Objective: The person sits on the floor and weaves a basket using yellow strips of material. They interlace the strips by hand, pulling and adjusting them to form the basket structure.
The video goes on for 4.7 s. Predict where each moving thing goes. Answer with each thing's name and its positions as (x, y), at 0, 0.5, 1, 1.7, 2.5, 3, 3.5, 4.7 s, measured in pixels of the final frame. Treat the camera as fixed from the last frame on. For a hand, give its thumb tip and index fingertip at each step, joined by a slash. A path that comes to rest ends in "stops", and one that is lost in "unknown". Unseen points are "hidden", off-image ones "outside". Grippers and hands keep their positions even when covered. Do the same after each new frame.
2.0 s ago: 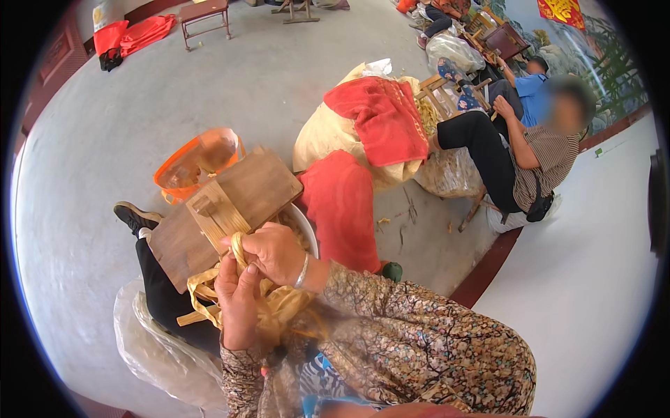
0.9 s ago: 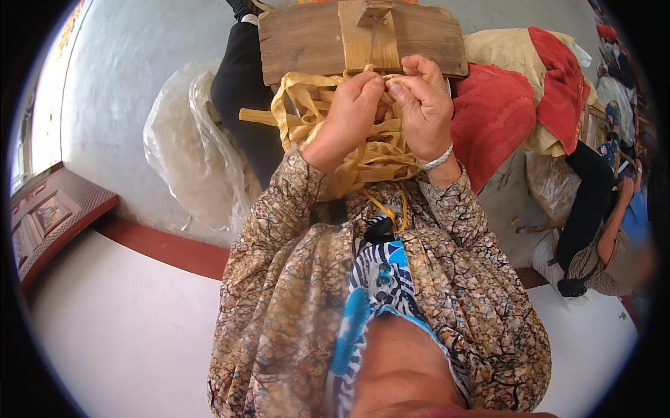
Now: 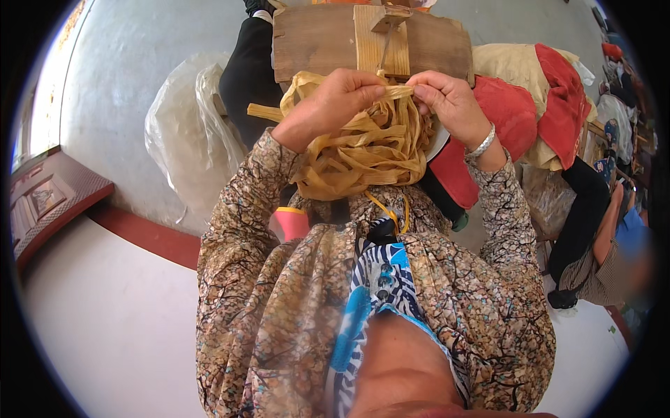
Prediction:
long yellow strips: (394, 94) (384, 61) (403, 100) (395, 94) (409, 91) (392, 111) (397, 100) (400, 127)
left hand: (383, 89)/(384, 98) (366, 44)/(366, 43) (398, 69)/(409, 88) (384, 76)/(383, 87) (410, 111)/(411, 113) (391, 125)/(392, 102) (391, 102)/(398, 112) (390, 131)/(385, 125)
right hand: (415, 87)/(407, 90) (404, 58)/(405, 56) (397, 49)/(407, 61) (415, 67)/(432, 83) (407, 91)/(405, 78) (391, 108)/(378, 104) (405, 90)/(401, 87) (405, 133)/(413, 125)

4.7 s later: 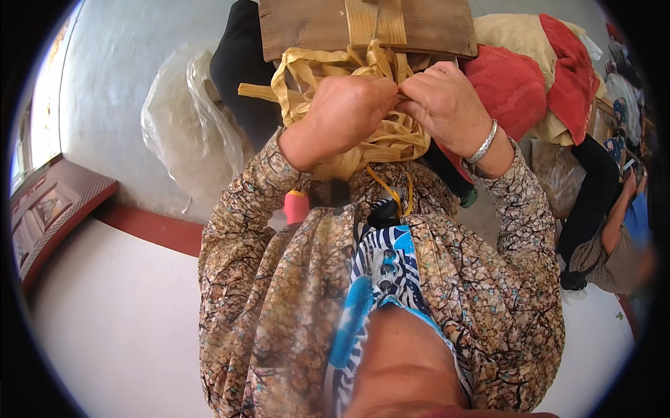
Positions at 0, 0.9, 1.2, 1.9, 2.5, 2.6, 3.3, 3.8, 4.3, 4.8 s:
long yellow strips: (399, 98) (377, 24) (366, 45) (431, 120) (405, 72) (402, 87) (392, 71) (390, 88) (397, 76) (385, 21)
left hand: (389, 104)/(383, 98) (354, 14)/(352, 13) (354, 26)/(352, 27) (414, 70)/(427, 93) (391, 94)/(394, 82) (379, 98)/(387, 81) (389, 67)/(392, 73) (375, 97)/(376, 89) (386, 71)/(386, 80) (361, 16)/(367, 19)
right hand: (404, 105)/(412, 96) (400, 22)/(399, 21) (424, 46)/(422, 35) (411, 111)/(387, 102) (404, 69)/(400, 61) (397, 83)/(391, 83) (400, 70)/(396, 66) (401, 79)/(396, 63) (409, 72)/(400, 70) (406, 19)/(401, 18)

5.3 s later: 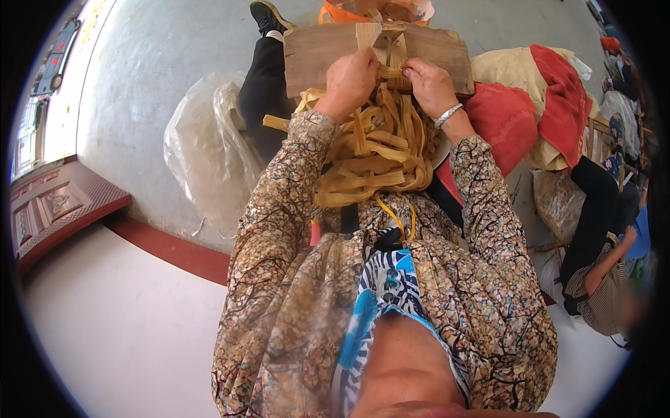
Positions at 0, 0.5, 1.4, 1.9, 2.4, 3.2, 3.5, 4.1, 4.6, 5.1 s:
long yellow strips: (389, 73) (399, 84) (408, 98) (404, 128) (410, 112) (402, 133) (400, 150) (402, 100) (389, 68) (410, 137)
left hand: (375, 63)/(370, 63) (407, 88)/(413, 95) (412, 114)/(417, 110) (387, 139)/(400, 116) (405, 121)/(405, 104) (394, 141)/(388, 136) (380, 153)/(372, 153) (390, 102)/(392, 105) (371, 62)/(367, 61) (410, 99)/(413, 110)
right hand: (407, 71)/(406, 68) (405, 79)/(413, 77) (403, 98)/(401, 88) (401, 127)/(387, 128) (408, 119)/(401, 111) (411, 140)/(413, 128) (418, 159)/(426, 157) (418, 98)/(410, 98) (404, 68)/(403, 64) (405, 83)/(415, 86)

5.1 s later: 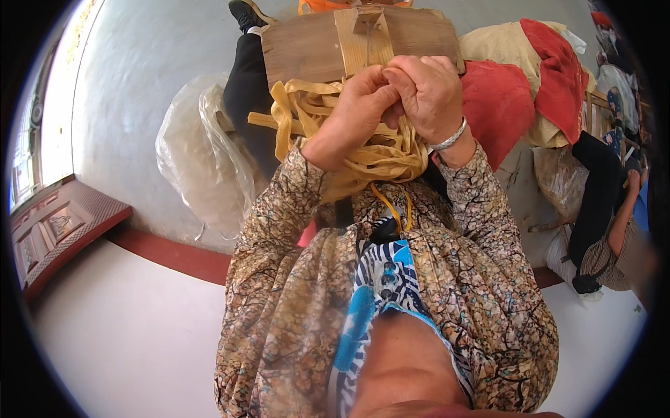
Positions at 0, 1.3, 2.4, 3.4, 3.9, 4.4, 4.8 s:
long yellow strips: (400, 123) (396, 121) (396, 117) (369, 54) (409, 119) (430, 96) (404, 91)
left hand: (398, 84)/(402, 94) (385, 129)/(390, 109) (379, 127)/(379, 120) (350, 45)/(345, 46) (408, 82)/(412, 96) (399, 87)/(410, 101) (399, 112)/(402, 105)
right hand: (389, 67)/(401, 69) (394, 115)/(377, 121) (409, 102)/(405, 80) (392, 50)/(393, 48) (398, 61)/(410, 67) (411, 101)/(393, 89) (399, 88)/(395, 80)

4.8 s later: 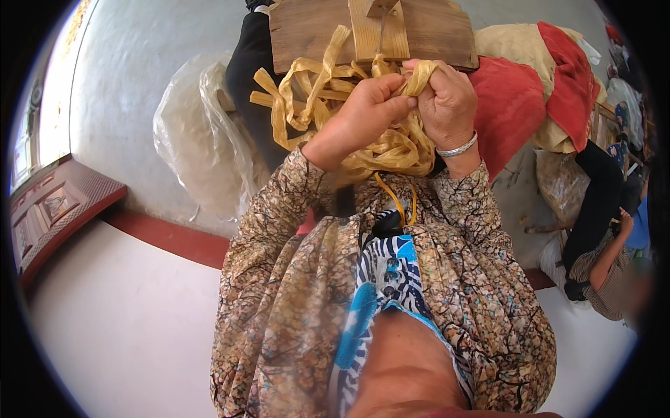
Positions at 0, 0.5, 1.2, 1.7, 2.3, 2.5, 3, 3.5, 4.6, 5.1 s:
long yellow strips: (417, 79) (404, 107) (402, 98) (404, 104) (399, 70) (390, 42) (385, 49) (423, 92) (411, 98) (411, 92)
left hand: (410, 100)/(414, 94) (396, 119)/(404, 91) (386, 118)/(387, 112) (373, 116)/(379, 110) (383, 74)/(384, 71) (372, 42)/(376, 40) (365, 33)/(359, 30) (422, 86)/(424, 103) (396, 116)/(401, 102) (403, 103)/(401, 86)
right hand: (412, 76)/(409, 67) (400, 105)/(387, 98) (435, 69)/(427, 55) (417, 115)/(420, 105) (418, 65)/(410, 67) (409, 37)/(403, 36) (413, 41)/(412, 37) (415, 51)/(430, 61) (406, 97)/(404, 94) (400, 100)/(394, 93)

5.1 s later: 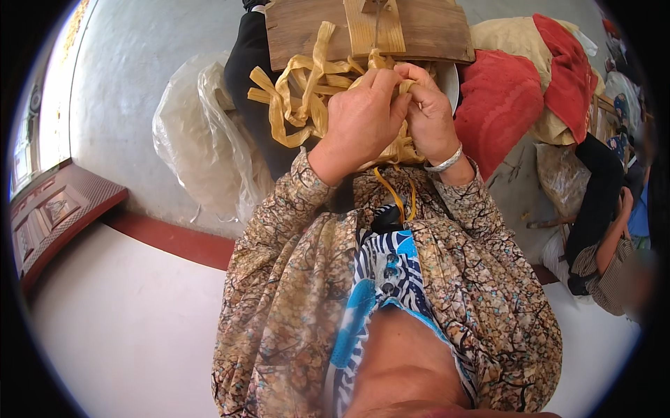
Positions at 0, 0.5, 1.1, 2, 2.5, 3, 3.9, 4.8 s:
long yellow strips: (405, 87) (367, 104) (398, 102) (371, 38) (393, 74) (384, 121) (402, 107) (383, 117)
left hand: (398, 98)/(395, 80) (353, 115)/(352, 109) (383, 109)/(382, 112) (352, 30)/(347, 28) (388, 79)/(392, 69) (383, 94)/(379, 95) (383, 115)/(393, 94) (369, 129)/(366, 127)
right hand: (394, 95)/(388, 88) (448, 73)/(444, 59) (412, 103)/(404, 103) (399, 38)/(400, 32) (436, 80)/(437, 57) (401, 133)/(400, 135) (395, 101)/(383, 105) (444, 67)/(433, 57)

